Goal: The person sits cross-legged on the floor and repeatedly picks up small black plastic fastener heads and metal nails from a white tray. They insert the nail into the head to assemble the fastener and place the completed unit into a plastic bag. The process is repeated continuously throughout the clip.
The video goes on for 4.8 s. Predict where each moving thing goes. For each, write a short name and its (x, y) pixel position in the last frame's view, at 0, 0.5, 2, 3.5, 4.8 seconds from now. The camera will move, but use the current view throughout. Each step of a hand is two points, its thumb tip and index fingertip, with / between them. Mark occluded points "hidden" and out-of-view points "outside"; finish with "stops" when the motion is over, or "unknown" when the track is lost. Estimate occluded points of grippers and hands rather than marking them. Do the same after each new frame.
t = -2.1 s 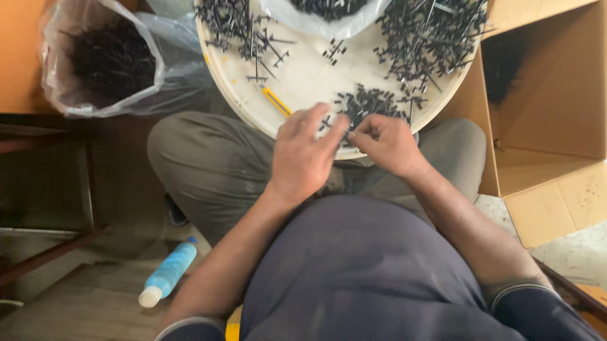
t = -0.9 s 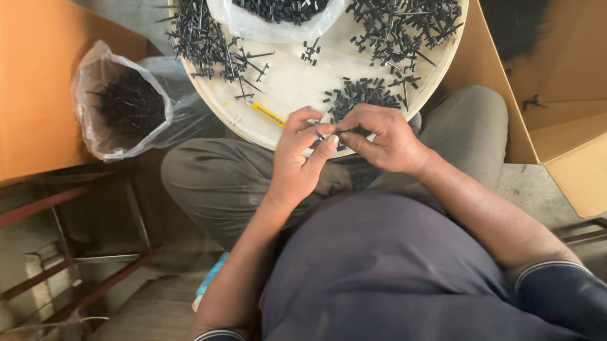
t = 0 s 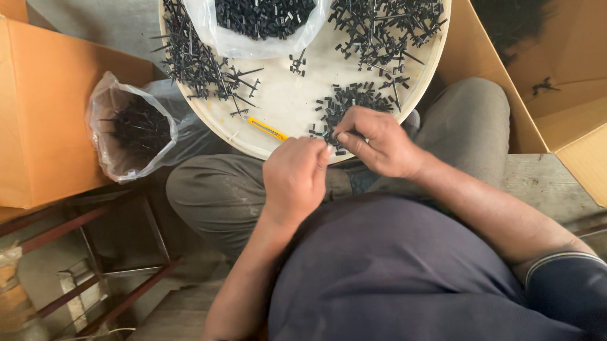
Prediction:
black plastic sprue with small parts: (331, 145) (330, 148) (316, 138) hidden hidden
black plastic sprue with small parts: (316, 132) (316, 132) (316, 132) (316, 132) (339, 157)
left hand: (330, 146)/(322, 146) (328, 153)/(323, 151) (316, 141)/(308, 147) (264, 128)/(267, 127) (330, 159)/(325, 158)
right hand: (341, 138)/(341, 134) (343, 133)/(346, 132) (341, 139)/(334, 126) (348, 104)/(341, 101) (341, 160)/(338, 152)

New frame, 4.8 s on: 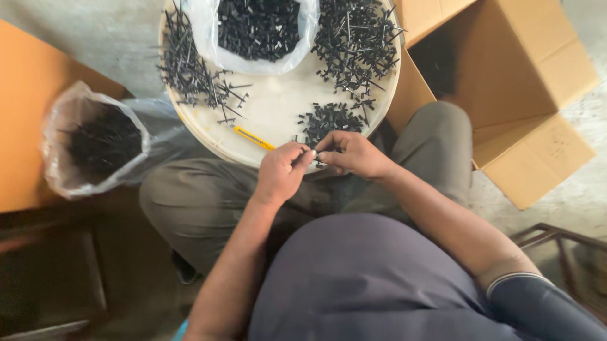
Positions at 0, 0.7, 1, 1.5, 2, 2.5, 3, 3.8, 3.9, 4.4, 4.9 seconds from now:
black plastic sprue with small parts: (317, 157) (315, 119) (311, 107) (316, 115) (288, 114) (302, 107) (322, 119) (316, 113) (318, 119) hidden hidden
left hand: (312, 153)/(306, 154) (320, 120)/(313, 122) (310, 109)/(305, 109) (311, 112)/(304, 110) (299, 114)/(296, 129) (307, 107)/(299, 116) (319, 113)/(310, 120) (312, 109)/(302, 114) (314, 114)/(304, 119) (266, 101)/(271, 110) (282, 100)/(286, 118)
right hand: (320, 157)/(316, 152) (351, 112)/(344, 121) (342, 109)/(333, 118) (334, 115)/(326, 127) (326, 124)/(332, 122) (327, 129)/(325, 121) (331, 126)/(336, 129) (330, 119)/(323, 129) (323, 134)/(327, 146) (329, 122)/(326, 129) (351, 112)/(358, 103)

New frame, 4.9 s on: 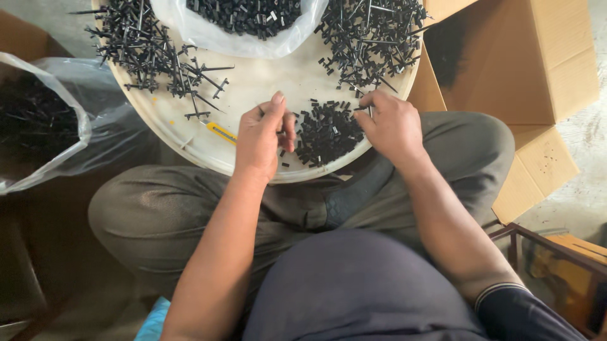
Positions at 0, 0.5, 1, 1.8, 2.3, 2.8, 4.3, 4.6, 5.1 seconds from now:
black plastic sprue with small parts: (364, 108) (335, 126) (325, 119) (324, 124) (302, 119) (303, 121) hidden hidden hidden
black plastic sprue with small parts: hidden hidden hidden hidden hidden hidden (366, 94) (361, 90) (328, 114)
bunch of stripped black plastic stems: (277, 125) hidden hidden hidden (292, 128) (295, 130) (273, 124) (277, 130) (278, 126)
left hand: (277, 99)/(282, 123) (332, 143)/(324, 130) (318, 122)/(313, 124) (321, 122)/(313, 119) (313, 116)/(305, 137) (312, 117)/(299, 127) (268, 105)/(267, 102) (293, 109)/(280, 121) (295, 110)/(297, 111)
right hand: (357, 114)/(366, 104) (343, 114)/(350, 117) (339, 125)/(331, 119) (338, 124)/(334, 132) (326, 138)/(334, 141) (352, 123)/(344, 123) (365, 112)/(363, 114) (356, 93)/(361, 103) (337, 132)/(342, 124)

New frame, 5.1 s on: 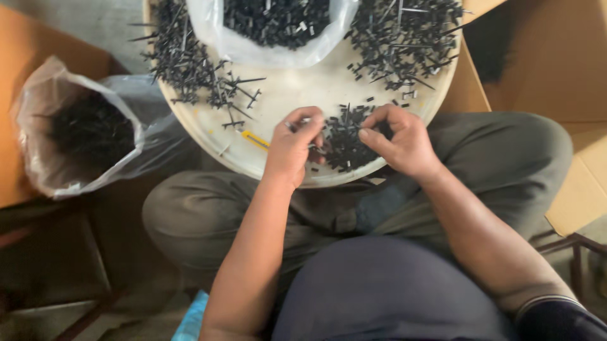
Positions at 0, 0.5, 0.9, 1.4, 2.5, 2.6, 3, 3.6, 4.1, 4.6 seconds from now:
black plastic sprue with small parts: (353, 117) (350, 136) (348, 140) (351, 129) (356, 132) (354, 130) (355, 131) (349, 126) (316, 125) (329, 129)
bunch of stripped black plastic stems: (303, 131) (314, 136) (318, 141) hidden hidden hidden hidden hidden (311, 132) (319, 138)
left hand: (320, 115)/(322, 115) (339, 132)/(334, 137) (343, 140)/(332, 154) (348, 135)/(340, 133) (348, 143)/(348, 137) (346, 137)/(343, 131) (352, 135)/(348, 134) (343, 130)/(339, 126) (327, 123)/(327, 137) (339, 129)/(341, 127)
right hand: (363, 135)/(368, 127) (360, 148)/(363, 139) (361, 148)/(360, 139) (376, 107)/(377, 113) (367, 129)/(358, 124) (364, 130)/(362, 121) (361, 123)/(364, 128) (372, 130)/(364, 126) (346, 144)/(357, 144) (377, 117)/(369, 116)

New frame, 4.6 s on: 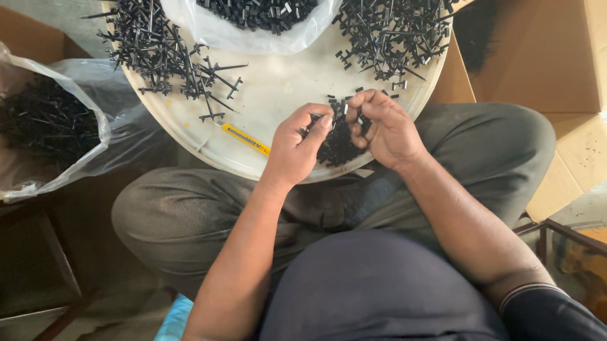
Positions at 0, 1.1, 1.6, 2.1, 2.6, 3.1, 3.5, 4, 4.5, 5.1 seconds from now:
black plastic sprue with small parts: hidden hidden hidden hidden hidden (394, 71) (381, 74) (353, 91) (336, 105) (346, 116)
bunch of stripped black plastic stems: (308, 128) (309, 128) (293, 108) (282, 109) (287, 106) (280, 121) (288, 122) (294, 124) (310, 132) (328, 152)
left hand: (329, 119)/(331, 116) (321, 119)/(324, 129) (285, 91)/(296, 93) (265, 85)/(280, 84) (286, 94)/(280, 81) (292, 107)/(281, 81) (295, 100)/(302, 98) (309, 105)/(314, 99) (331, 117)/(327, 114) (343, 128)/(342, 121)
right hand: (367, 106)/(359, 105) (336, 134)/(351, 129) (350, 114)/(356, 108) (359, 108)/(346, 104) (364, 112)/(355, 115) (392, 81)/(398, 59) (380, 78)/(382, 67) (372, 106)/(369, 98) (367, 100)/(361, 77) (354, 101)/(351, 114)

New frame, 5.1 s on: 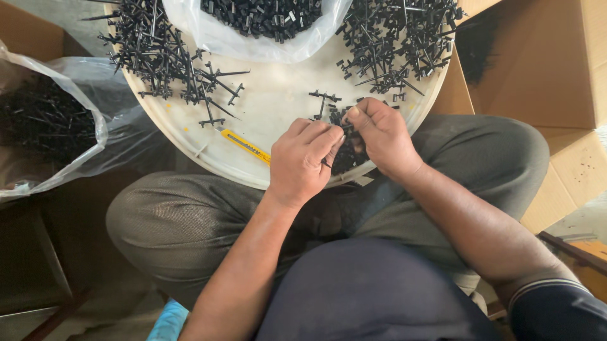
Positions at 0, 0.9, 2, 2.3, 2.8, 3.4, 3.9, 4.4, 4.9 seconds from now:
black plastic sprue with small parts: (343, 125) (332, 128) (328, 126) (322, 118) (334, 124) hidden hidden hidden hidden
black plastic sprue with small parts: (323, 99) (323, 99) (323, 99) (323, 99) (323, 99) (323, 99) (330, 102) (333, 117) (335, 118)
bunch of stripped black plastic stems: (325, 161) (307, 136) (309, 145) (302, 137) (299, 133) (296, 127) (306, 133) (306, 133) (307, 140)
left hand: (341, 138)/(340, 131) (329, 121)/(324, 122) (332, 126)/(323, 129) (326, 118)/(316, 124) (332, 125)/(322, 132) (283, 110)/(293, 104) (328, 128)/(323, 109) (330, 120)/(325, 120) (332, 124)/(328, 122)
right hand: (351, 111)/(348, 123) (342, 131)/(352, 127) (362, 92)/(359, 105) (359, 106)/(354, 119) (340, 130)/(344, 127) (356, 98)/(357, 94) (357, 101)/(357, 106) (341, 125)/(344, 119) (346, 111)/(352, 126)

